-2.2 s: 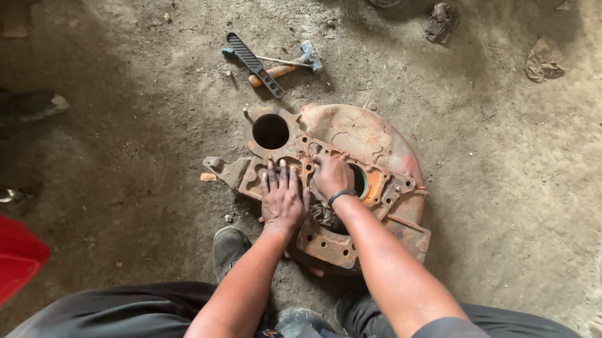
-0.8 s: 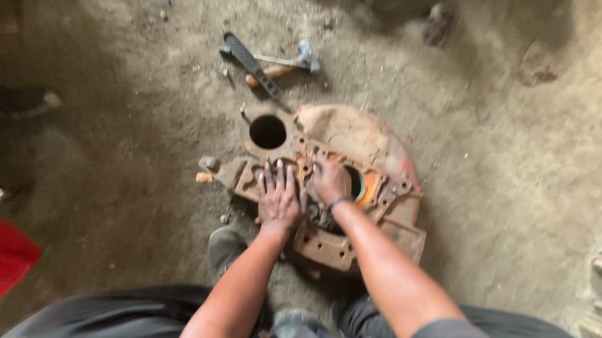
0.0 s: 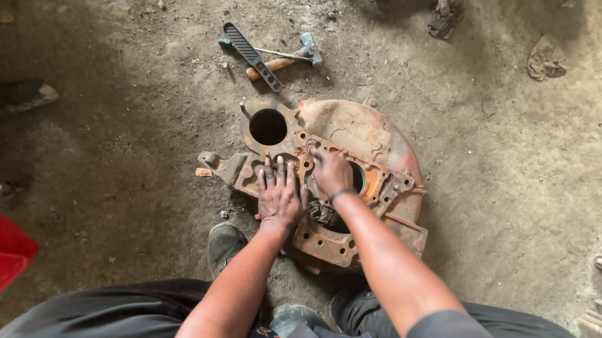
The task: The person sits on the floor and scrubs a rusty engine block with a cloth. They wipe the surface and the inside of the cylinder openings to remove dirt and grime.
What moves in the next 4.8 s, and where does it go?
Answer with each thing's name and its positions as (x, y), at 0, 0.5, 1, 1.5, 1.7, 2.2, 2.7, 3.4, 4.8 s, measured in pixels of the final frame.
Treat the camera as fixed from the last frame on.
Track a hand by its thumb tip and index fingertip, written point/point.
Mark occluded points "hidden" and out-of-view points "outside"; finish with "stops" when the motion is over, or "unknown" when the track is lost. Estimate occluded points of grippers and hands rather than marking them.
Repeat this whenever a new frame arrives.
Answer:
right hand: (320, 160)/(312, 156) (310, 152)/(307, 148) (313, 162)/(308, 159) (320, 161)/(312, 153) (313, 156)/(311, 150) (314, 154)/(309, 145) (310, 153)/(309, 146) (321, 166)/(309, 160) (319, 165)/(306, 156)

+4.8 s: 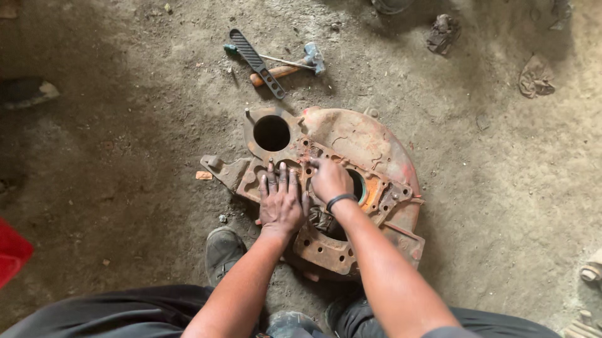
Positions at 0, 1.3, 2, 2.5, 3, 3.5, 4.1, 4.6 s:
left hand: (306, 193)/(290, 168) (291, 162)/(283, 140) (300, 152)/(299, 145) (299, 149)/(295, 146) (256, 120)/(253, 122) (286, 155)/(285, 150) (225, 114)/(229, 119) (284, 150)/(286, 141)
right hand: (321, 171)/(309, 162) (321, 187)/(323, 165) (323, 191)/(323, 164) (321, 188)/(321, 165) (318, 184)/(320, 167) (317, 188)/(321, 166) (317, 183)/(320, 165) (318, 182)/(321, 163)

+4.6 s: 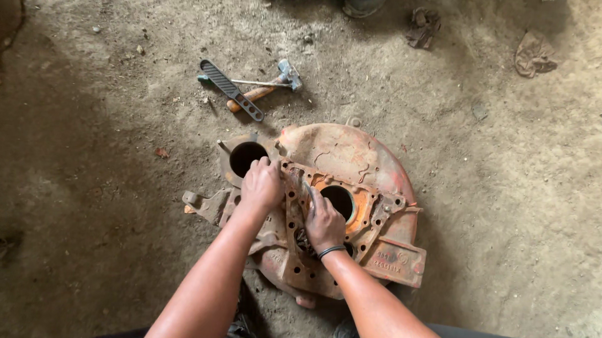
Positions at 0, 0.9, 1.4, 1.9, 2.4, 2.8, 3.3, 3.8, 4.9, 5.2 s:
left hand: (274, 177)/(275, 168) (290, 173)/(291, 168) (287, 168)/(286, 166) (291, 143)/(290, 158) (291, 172)/(292, 168) (291, 163)/(291, 164) (292, 165)/(292, 161) (294, 156)/(290, 158) (299, 143)/(293, 140) (284, 177)/(283, 156)
right hand: (314, 206)/(314, 186) (319, 211)/(315, 183) (306, 208)/(314, 192) (305, 208)/(308, 188) (316, 205)/(313, 183) (302, 201)/(310, 185) (313, 201)/(313, 182) (307, 200)/(312, 183) (312, 198)/(314, 181) (315, 198)/(316, 179)

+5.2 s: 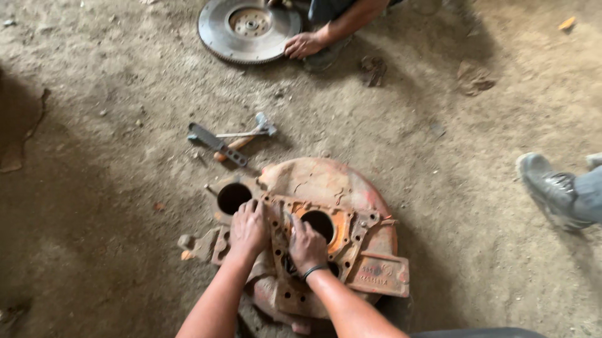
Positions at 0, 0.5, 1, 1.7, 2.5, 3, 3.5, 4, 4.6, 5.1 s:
small metal scraper blade: (293, 220) (306, 225) (315, 220) (315, 227) (311, 229) (310, 227) (319, 228) (325, 224) (321, 226) (337, 224)
left hand: (264, 216)/(261, 197) (263, 206)/(267, 200) (278, 188)/(277, 186) (279, 197)/(273, 197) (275, 195)/(271, 196) (265, 167)/(266, 170) (287, 188)/(287, 189) (294, 185)/(295, 188) (290, 186)/(290, 182) (300, 175)/(294, 165)
right hand: (295, 231)/(294, 213) (308, 234)/(306, 220) (321, 233)/(320, 220) (321, 240)/(321, 232) (319, 241)/(316, 226) (317, 237)/(315, 223) (326, 238)/(325, 227) (333, 237)/(330, 223) (327, 239)/(326, 225) (346, 237)/(341, 223)

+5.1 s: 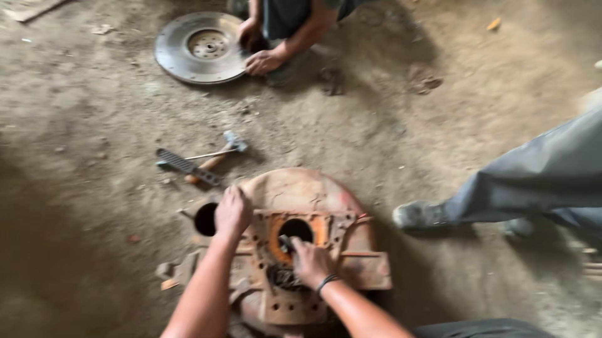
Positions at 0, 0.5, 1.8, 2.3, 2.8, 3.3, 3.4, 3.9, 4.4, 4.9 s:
small metal scraper blade: (286, 242) (270, 246) (222, 241) (236, 246) (228, 232) (236, 245) (227, 235) (230, 233) (227, 234) (224, 234)
left hand: (244, 197)/(237, 187) (248, 234)/(229, 221) (220, 260)/(189, 252) (219, 257)/(188, 250) (221, 258)/(191, 248) stops
right hand: (296, 254)/(290, 241) (280, 256)/(275, 242) (234, 246)/(223, 242) (242, 245)/(231, 242) (237, 239)/(233, 235) (249, 243)/(236, 244) (239, 240)/(229, 238) (237, 240)/(233, 237) (236, 239)/(227, 238) (236, 237)/(226, 234)

